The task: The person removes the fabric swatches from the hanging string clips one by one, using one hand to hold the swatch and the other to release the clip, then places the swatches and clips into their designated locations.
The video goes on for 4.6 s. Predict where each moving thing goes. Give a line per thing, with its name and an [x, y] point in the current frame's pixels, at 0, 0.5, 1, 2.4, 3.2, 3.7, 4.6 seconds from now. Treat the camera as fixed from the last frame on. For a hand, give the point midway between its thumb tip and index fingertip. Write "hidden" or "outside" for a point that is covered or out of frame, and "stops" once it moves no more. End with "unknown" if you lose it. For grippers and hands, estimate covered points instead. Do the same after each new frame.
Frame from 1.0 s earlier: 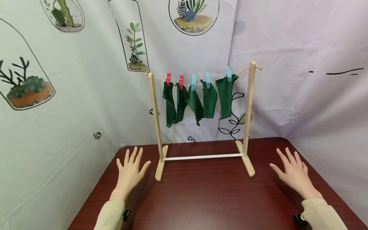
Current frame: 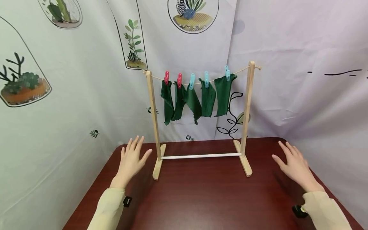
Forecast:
light blue clothespin: [227, 73] [227, 73] [227, 73] [227, 70] [229, 77] [229, 73] [220, 68]
left hand: [143, 146] [147, 115] [169, 86] [229, 65] [229, 68] [229, 61] [220, 58]
right hand: [277, 149] [280, 116] [265, 95] [233, 76] [233, 76] [232, 76] [237, 77]

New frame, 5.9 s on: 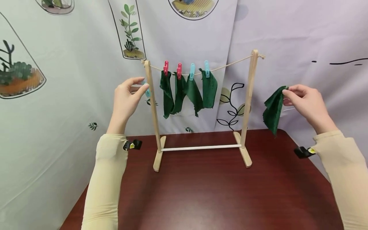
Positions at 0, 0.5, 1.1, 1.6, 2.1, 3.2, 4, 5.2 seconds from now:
green fabric swatch: [274, 110] [276, 126] [275, 144] [270, 156] [266, 156] [261, 156] [261, 158] [255, 158]
light blue clothespin: [147, 91] [132, 112] [131, 138] [135, 154] [140, 158] [145, 160] [147, 162] [148, 161]
left hand: [142, 80] [128, 104] [128, 132] [131, 149] [137, 155] [143, 158] [144, 160] [145, 161]
right hand: [283, 92] [287, 111] [285, 132] [278, 143] [269, 139] [255, 142] [260, 149] [251, 152]

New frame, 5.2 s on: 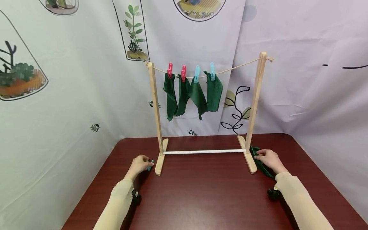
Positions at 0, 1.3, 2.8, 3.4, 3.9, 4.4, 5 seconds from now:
left hand: [147, 163] [141, 121] [205, 71] [214, 62] [215, 61] [214, 66] [215, 66]
right hand: [256, 157] [273, 117] [228, 92] [219, 89] [217, 84] stops

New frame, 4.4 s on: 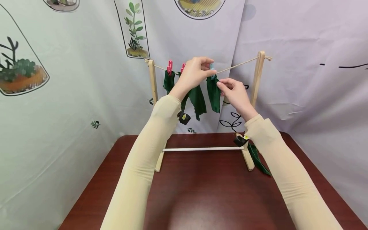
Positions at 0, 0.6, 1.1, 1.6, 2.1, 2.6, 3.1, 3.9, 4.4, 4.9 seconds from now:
green fabric swatch: [213, 93] [214, 93] [214, 92] [212, 91] [219, 89] [236, 90] [264, 92] [283, 111] [282, 132] [283, 148]
light blue clothespin: [212, 70] [213, 72] [214, 70] [216, 62] [204, 60] [171, 56] [136, 66] [121, 113] [126, 140] [130, 154]
left hand: [213, 65] [214, 64] [215, 62] [217, 53] [204, 50] [167, 47] [132, 57] [119, 104] [123, 132] [127, 147]
right hand: [216, 81] [216, 80] [216, 80] [215, 80] [224, 79] [241, 78] [272, 81] [291, 103] [286, 125] [286, 143]

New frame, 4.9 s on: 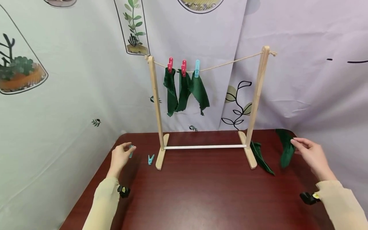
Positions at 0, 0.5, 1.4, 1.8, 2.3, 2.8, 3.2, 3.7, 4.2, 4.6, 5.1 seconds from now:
green fabric swatch: [287, 148] [285, 155] [280, 155] [279, 156] [278, 160] stops
light blue clothespin: [131, 152] [134, 159] [138, 164] [140, 163] stops
left hand: [128, 146] [131, 154] [135, 160] [137, 160] [138, 160] [139, 158] [140, 157] [140, 157] [138, 155] [133, 148] [128, 128]
right hand: [291, 142] [290, 149] [284, 143] [278, 144] [274, 150] [274, 153] [275, 154] [274, 153] [274, 153] [277, 146] [279, 126]

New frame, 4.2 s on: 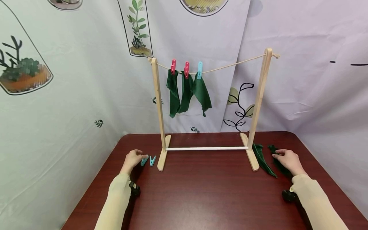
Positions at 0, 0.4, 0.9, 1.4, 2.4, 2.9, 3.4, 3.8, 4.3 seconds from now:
left hand: [140, 156] [135, 148] [131, 129] [123, 111] [154, 87] [166, 67] [187, 64] [198, 64] [199, 61]
right hand: [276, 155] [279, 148] [281, 128] [286, 113] [255, 97] [236, 90] [219, 88] [212, 88] [205, 88]

